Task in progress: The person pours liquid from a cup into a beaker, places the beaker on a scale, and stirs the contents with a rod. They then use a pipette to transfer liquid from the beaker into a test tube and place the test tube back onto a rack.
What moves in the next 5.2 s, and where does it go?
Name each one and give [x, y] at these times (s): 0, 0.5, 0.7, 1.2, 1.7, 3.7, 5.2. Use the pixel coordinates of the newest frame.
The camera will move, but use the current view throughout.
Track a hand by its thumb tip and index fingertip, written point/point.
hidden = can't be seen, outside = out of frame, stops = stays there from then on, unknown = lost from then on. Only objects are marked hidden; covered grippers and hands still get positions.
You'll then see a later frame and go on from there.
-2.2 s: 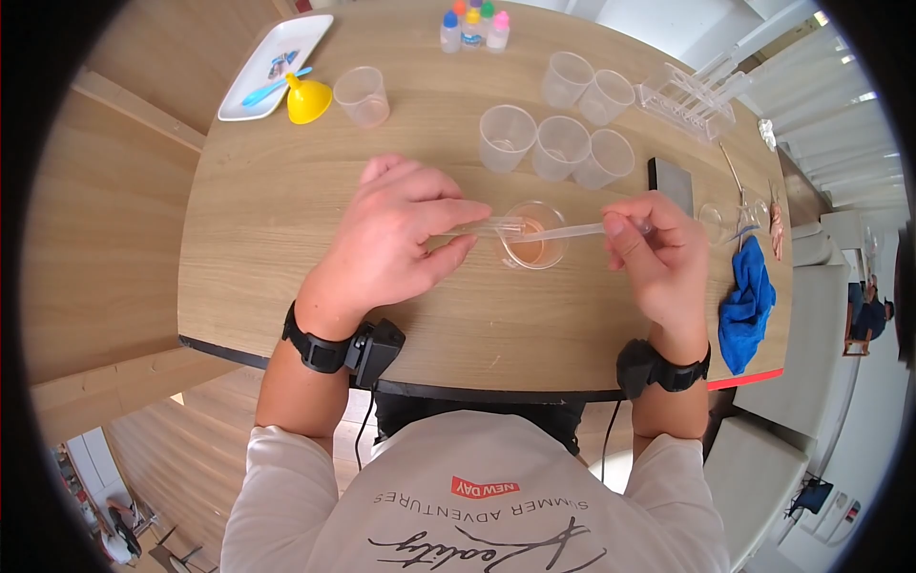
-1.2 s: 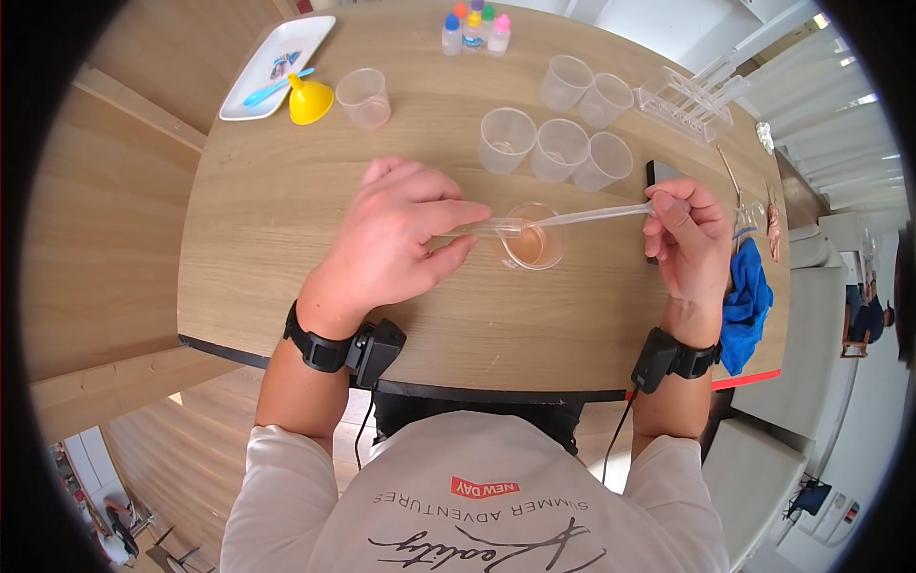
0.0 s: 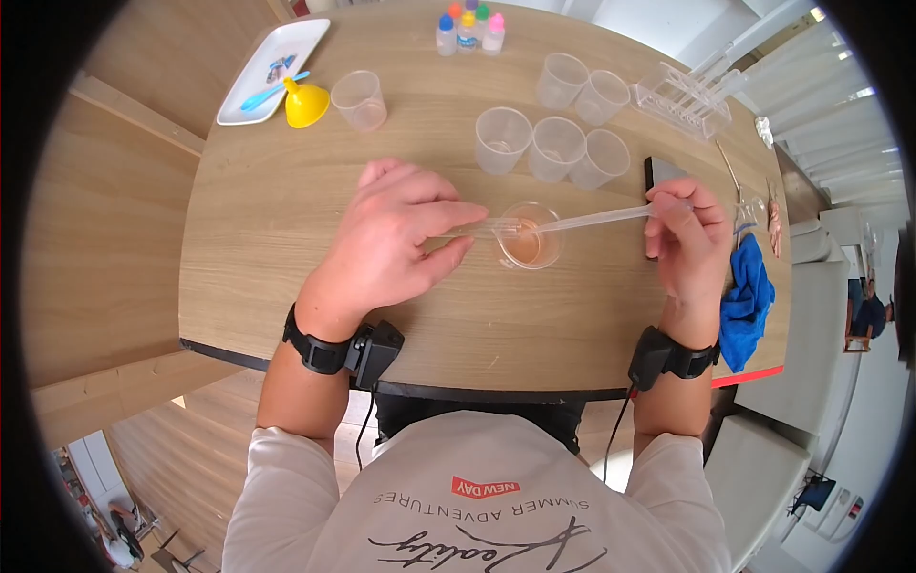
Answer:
clear plastic pipette: [601, 218] [607, 215] [597, 215] [597, 228] [586, 230] [577, 232] [603, 212]
right hand: [660, 195]/[653, 190] [676, 195]/[666, 187] [660, 200]/[654, 189] [644, 214]/[642, 211] [625, 217]/[622, 213] [604, 228]/[608, 228] [671, 195]/[663, 191]

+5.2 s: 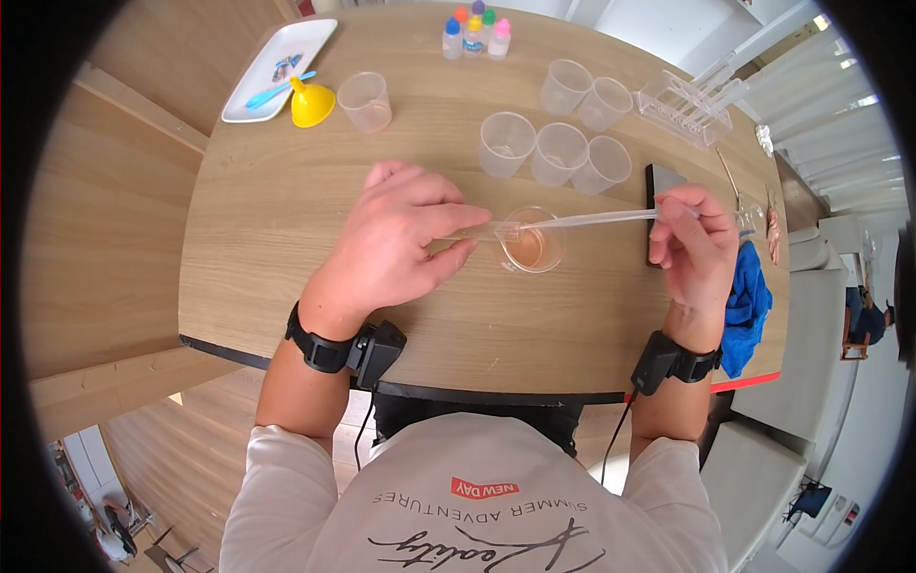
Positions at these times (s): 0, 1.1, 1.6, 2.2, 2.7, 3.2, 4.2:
clear plastic pipette: [604, 218] [611, 219] [599, 216] [582, 233] [596, 224] [610, 220] [580, 233]
right hand: [671, 202]/[664, 197] [677, 196]/[668, 195] [666, 200]/[659, 194] [613, 226]/[612, 224] [652, 201]/[646, 202] [685, 197]/[674, 194] [610, 228]/[609, 224]

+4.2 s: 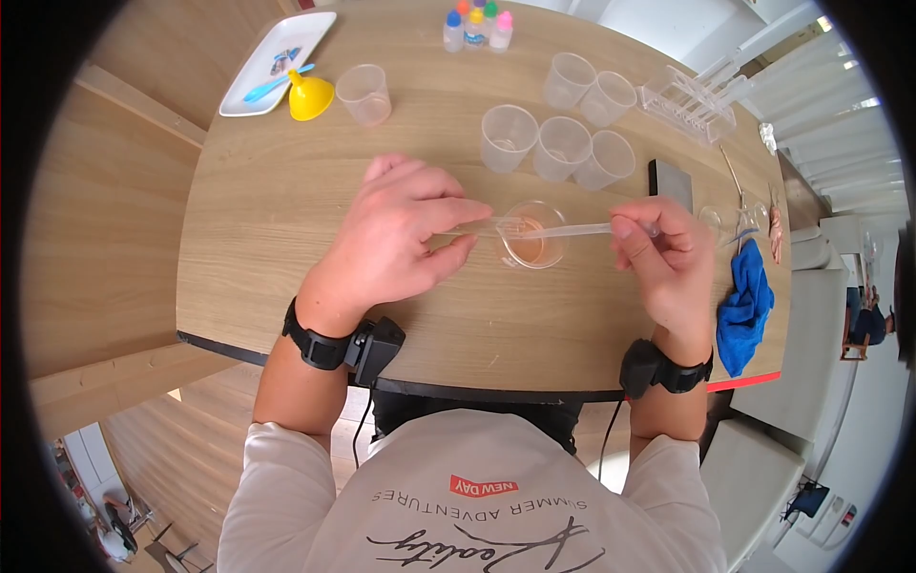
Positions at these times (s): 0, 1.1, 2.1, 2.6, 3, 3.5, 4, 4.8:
clear plastic pipette: [582, 229] [604, 214] [598, 221] [618, 213] [606, 216] [589, 237] [595, 231] [606, 215]
right hand: [614, 224]/[612, 220] [671, 200]/[664, 194] [650, 207]/[644, 205] [693, 195]/[680, 192] [670, 202]/[663, 197] [627, 225]/[628, 224] [633, 215]/[628, 214] [679, 199]/[668, 194]

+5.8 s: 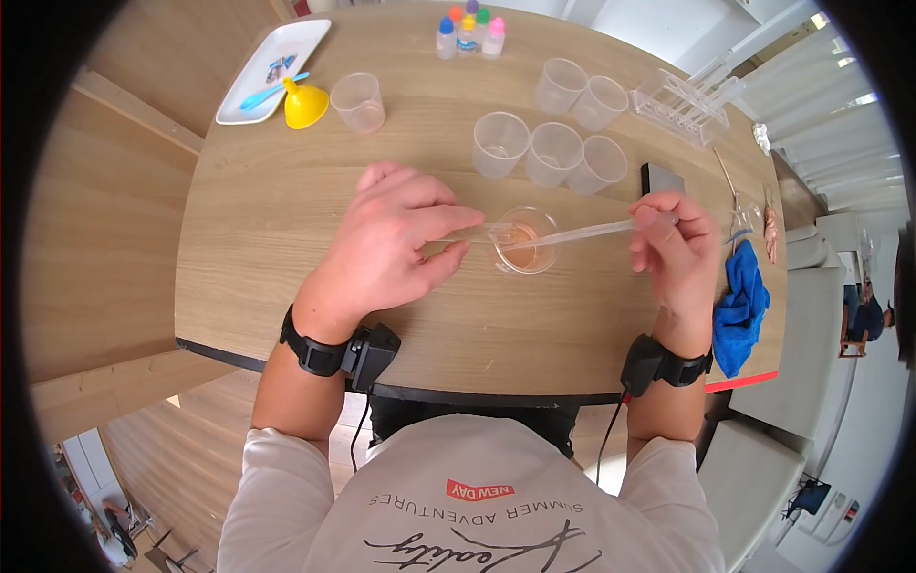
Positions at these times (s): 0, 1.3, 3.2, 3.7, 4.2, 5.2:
clear plastic pipette: [590, 231] [591, 219] [603, 215] [595, 221] [568, 238] [603, 213]
right hand: [640, 211]/[634, 211] [655, 197]/[648, 196] [674, 191]/[663, 190] [662, 200]/[652, 195] [601, 230]/[599, 227] [676, 190]/[664, 187]

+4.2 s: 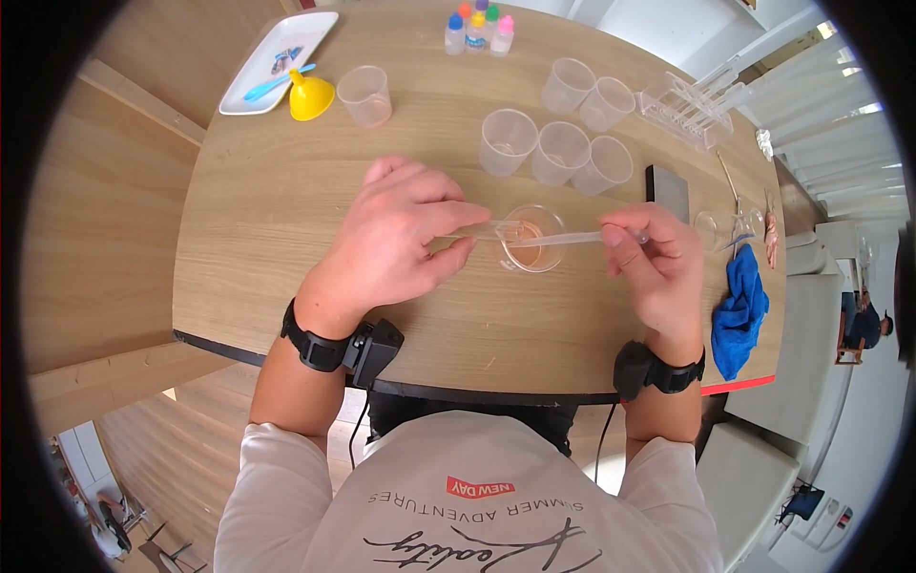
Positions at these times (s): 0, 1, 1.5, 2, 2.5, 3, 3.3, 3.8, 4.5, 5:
clear plastic pipette: [575, 238] [610, 214] [595, 218] [586, 232] [597, 226] [611, 215] [598, 217] [602, 227] [604, 222] [607, 217]
right hand: [608, 230]/[606, 227] [682, 193]/[670, 190] [660, 199]/[652, 192] [626, 222]/[626, 220] [650, 207]/[645, 205] [680, 197]/[671, 192] [664, 200]/[657, 195] [664, 208]/[659, 205] [661, 201]/[653, 199] [679, 201]/[670, 196]

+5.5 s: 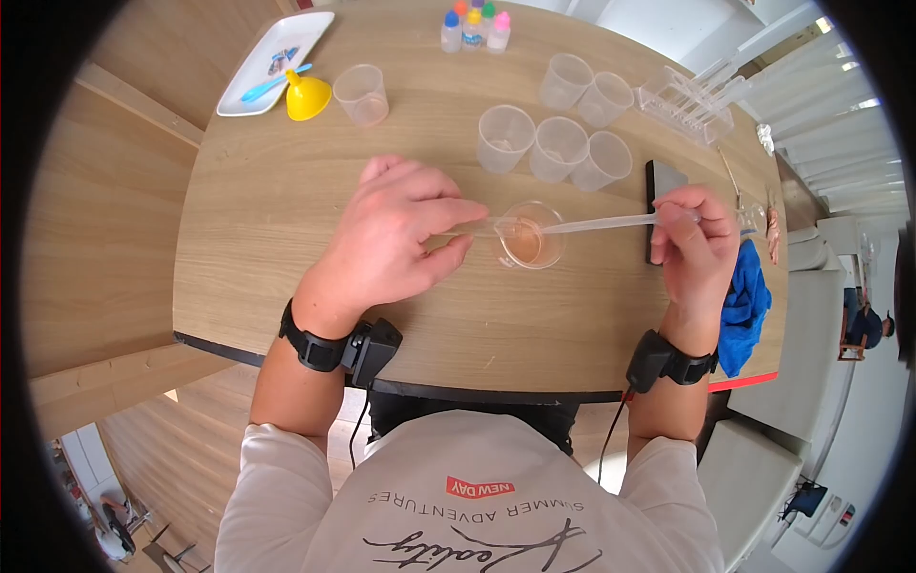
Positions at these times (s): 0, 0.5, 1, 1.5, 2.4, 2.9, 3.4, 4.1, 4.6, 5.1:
clear plastic pipette: [608, 222] [580, 232] [585, 231] [618, 213] [590, 235] [578, 233] [607, 219] [604, 212] [589, 236] [575, 233]
right hand: [666, 206]/[663, 201] [608, 228]/[611, 223] [608, 221]/[608, 226] [693, 195]/[683, 191] [618, 225]/[622, 223] [599, 227]/[602, 231] [651, 200]/[647, 197] [675, 197]/[666, 192] [627, 226]/[633, 218] [597, 229]/[604, 225]

